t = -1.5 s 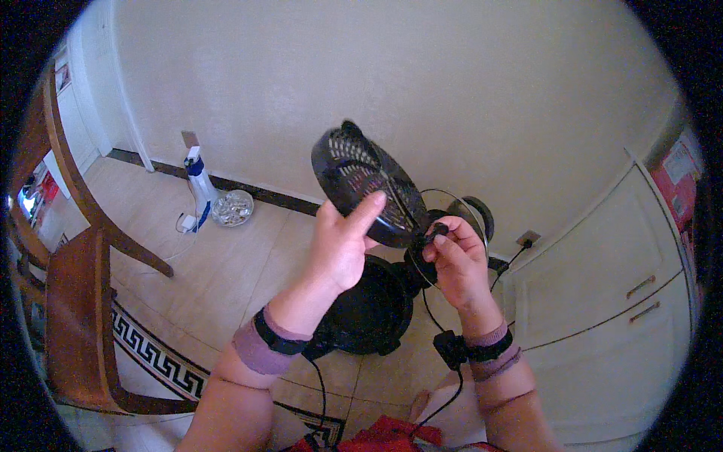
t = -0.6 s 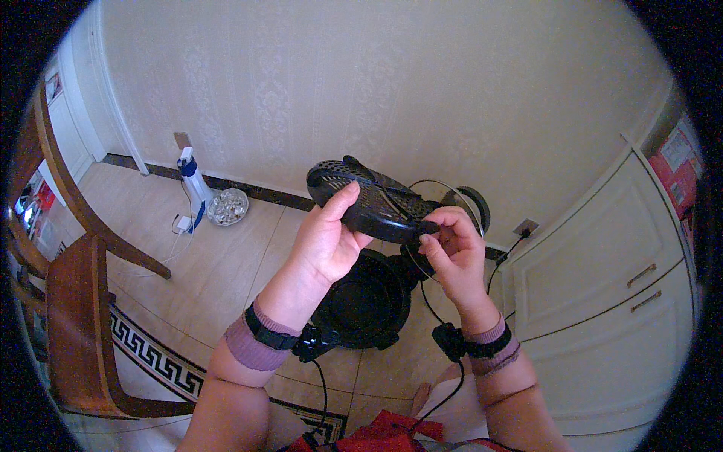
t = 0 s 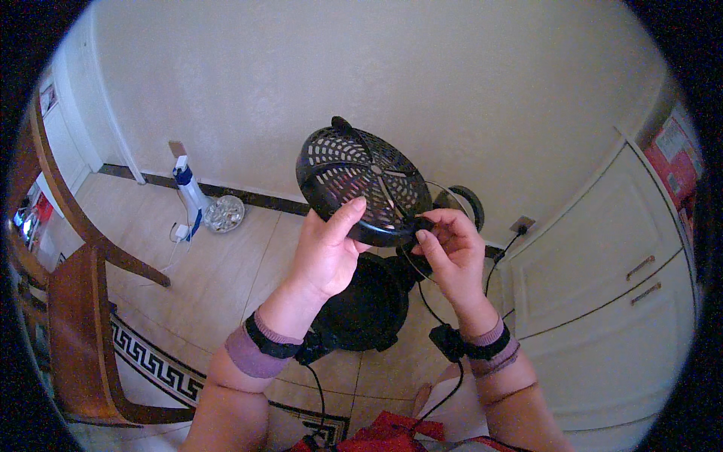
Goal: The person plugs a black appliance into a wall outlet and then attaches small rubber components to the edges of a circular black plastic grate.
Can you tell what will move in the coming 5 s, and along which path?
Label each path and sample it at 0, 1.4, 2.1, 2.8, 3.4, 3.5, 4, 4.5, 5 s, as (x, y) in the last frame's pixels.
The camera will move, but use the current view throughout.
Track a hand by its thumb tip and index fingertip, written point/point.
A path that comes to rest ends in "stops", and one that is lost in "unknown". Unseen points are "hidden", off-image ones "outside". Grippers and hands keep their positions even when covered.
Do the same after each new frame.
circular black plastic grate: (366, 184) (376, 158) (374, 161) (370, 180) (378, 225) (381, 227) (391, 247) (384, 254) (375, 236)
left hand: (358, 202)/(368, 184) (378, 221)/(370, 176) (371, 221)/(365, 178) (367, 210)/(368, 182) (341, 191)/(348, 193) (342, 195)/(351, 199) (387, 245)/(363, 258) (394, 258)/(396, 224) (379, 244)/(388, 239)
right hand: (420, 236)/(425, 217) (437, 227)/(436, 215) (431, 230)/(429, 217) (432, 236)/(429, 211) (405, 262)/(413, 219) (411, 259)/(417, 223) (423, 245)/(427, 221) (410, 259)/(412, 231) (418, 250)/(409, 236)

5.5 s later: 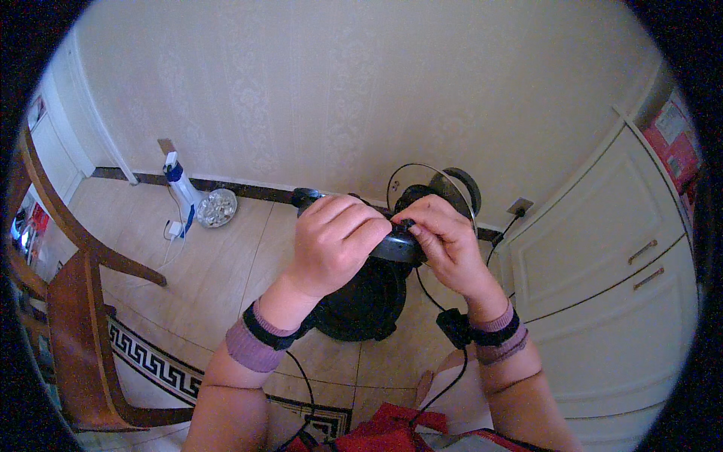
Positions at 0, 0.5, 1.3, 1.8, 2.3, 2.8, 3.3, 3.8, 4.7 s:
circular black plastic grate: (364, 226) (365, 230) (368, 234) (374, 236) (375, 238) stops
small black rubber bumper: (406, 225) (405, 227) (404, 222) hidden hidden hidden (403, 227) (426, 205) (409, 227)
left hand: (372, 233)/(381, 226) (380, 230)/(381, 228) (380, 229)/(389, 213) (382, 229)/(387, 218) (379, 230)/(388, 221) (374, 227)/(389, 221) (377, 236)/(388, 224) (377, 234)/(385, 220) (374, 238)/(384, 232)
right hand: (411, 229)/(401, 220) (415, 229)/(403, 220) (415, 230)/(405, 216) (400, 260)/(399, 227) (397, 261)/(397, 219) (398, 255)/(404, 218) (403, 241)/(404, 223) (425, 218)/(428, 204) (415, 231)/(413, 221)

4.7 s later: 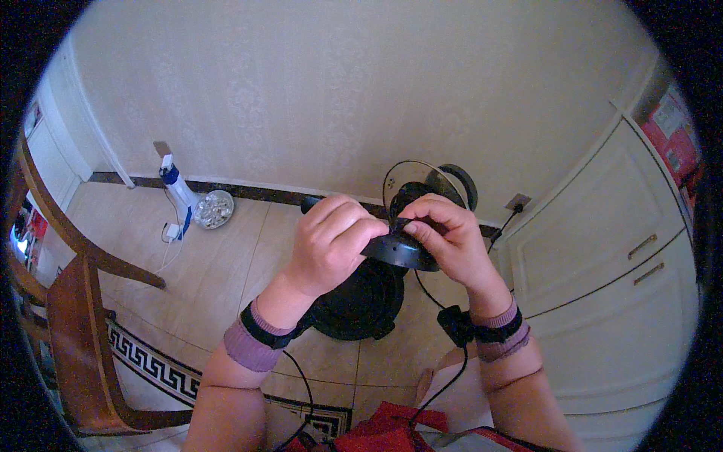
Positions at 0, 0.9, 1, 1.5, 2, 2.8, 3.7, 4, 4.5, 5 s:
circular black plastic grate: (373, 237) (374, 239) (373, 239) (360, 218) (352, 225) (351, 219) (347, 213) (354, 196) (377, 168) (334, 165)
small black rubber bumper: (402, 224) (405, 218) (415, 211) (417, 216) (403, 227) (395, 229) hidden hidden hidden (412, 201)
left hand: (367, 236)/(376, 230) (371, 235)/(379, 230) (373, 235)/(379, 231) (369, 232)/(372, 227) (372, 230)/(372, 227) (374, 242)/(373, 238) (363, 239)/(363, 236) (375, 247)/(381, 244) (342, 190)/(328, 173) (317, 182)/(330, 167)
right hand: (408, 228)/(406, 218) (411, 224)/(408, 220) (418, 217)/(416, 211) (418, 225)/(420, 206) (404, 232)/(411, 222) (397, 239)/(402, 226) (418, 219)/(403, 214) (436, 204)/(415, 194) (461, 195)/(444, 175) (419, 210)/(424, 206)

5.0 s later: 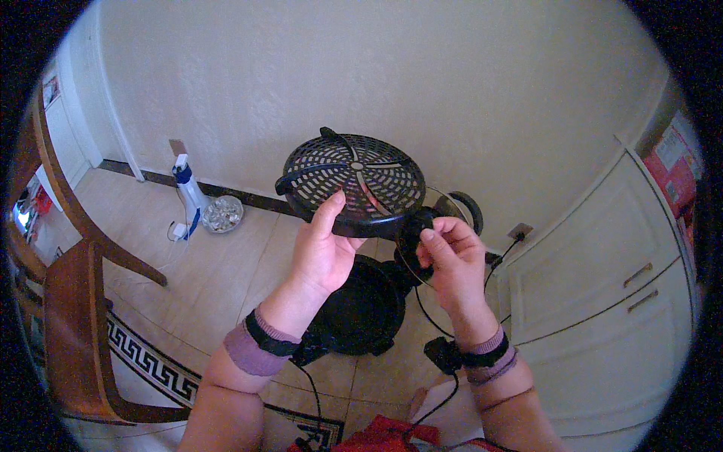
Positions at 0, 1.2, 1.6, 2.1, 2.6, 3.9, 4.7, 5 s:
small black rubber bumper: (423, 223) (421, 227) (420, 225) (422, 229) (423, 230) (431, 233) (422, 235) (420, 239)
left hand: (337, 197)/(349, 185) (370, 220)/(374, 203) (359, 208)/(362, 188) (367, 212)/(365, 191) (367, 213)/(373, 195) (381, 230)/(377, 201) (378, 225)/(377, 204) (380, 232)/(377, 208)
right hand: (428, 232)/(433, 228) (424, 231)/(426, 231) (424, 231)/(424, 226) (422, 238)/(426, 230) (422, 240)/(424, 236) (425, 240)/(418, 258) (416, 246)/(426, 248) (423, 248)/(428, 248)

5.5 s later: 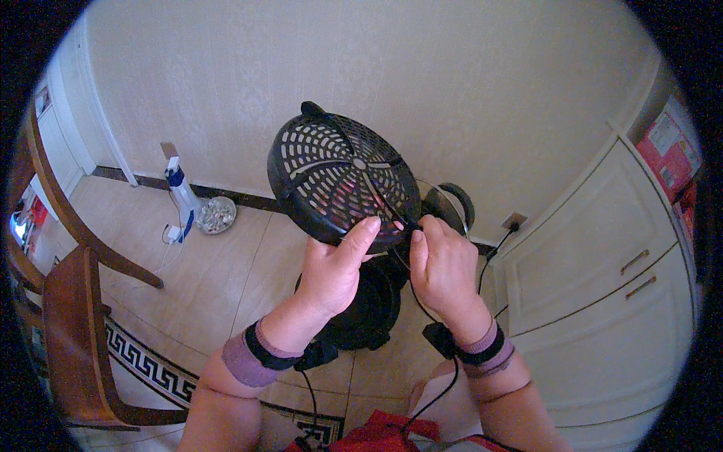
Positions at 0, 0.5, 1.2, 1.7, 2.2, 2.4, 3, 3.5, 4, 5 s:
circular black plastic grate: (345, 179) (343, 174) (345, 171) (347, 172) (342, 178) (345, 184) (346, 195) (346, 202) (341, 206) (334, 194)
left hand: (372, 224)/(373, 202) (369, 221)/(366, 197) (373, 222)/(376, 206) (376, 224)/(374, 207) (357, 208)/(363, 186) (353, 206)/(361, 186) (349, 197)/(364, 188) (352, 194)/(367, 192) (357, 200)/(368, 199) (358, 208)/(368, 196)
right hand: (414, 235)/(423, 234) (415, 234)/(425, 219) (421, 231)/(421, 221) (419, 232)/(418, 222) (415, 229)/(413, 212) (414, 233)/(409, 214) (416, 244)/(403, 211) (413, 246)/(406, 215) (411, 244)/(406, 219) (407, 238)/(402, 208)

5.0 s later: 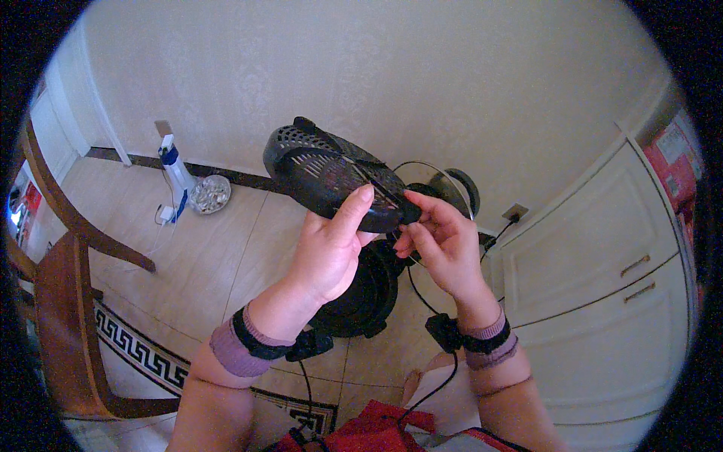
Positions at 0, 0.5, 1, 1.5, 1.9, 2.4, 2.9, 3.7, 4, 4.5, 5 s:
circular black plastic grate: (337, 177) (336, 174) (337, 177) (336, 181) (336, 180) (349, 196) (367, 213) (376, 258) (374, 273) (372, 278) (373, 280)
small black rubber bumper: (410, 211) (413, 209) (412, 212) (411, 217) (409, 213) (419, 206) (428, 199) hidden hidden (387, 235) (384, 235)
left hand: (362, 192)/(373, 180) (358, 185)/(369, 168) (361, 189)/(374, 179) (364, 194)/(373, 181) (366, 198)/(375, 184) (345, 179)/(357, 175) (376, 209)/(395, 205) (387, 224)/(402, 202) (384, 235)/(398, 216) (380, 241)/(389, 225) (379, 240)/(386, 226)
right hand: (411, 225)/(406, 194) (414, 225)/(414, 191) (417, 227)/(413, 196) (415, 227)/(415, 201) (406, 228)/(408, 201) (401, 230)/(405, 182) (425, 220)/(424, 179) (410, 235)/(401, 203) (397, 246)/(393, 211) (405, 241)/(397, 224) (412, 246)/(395, 232)

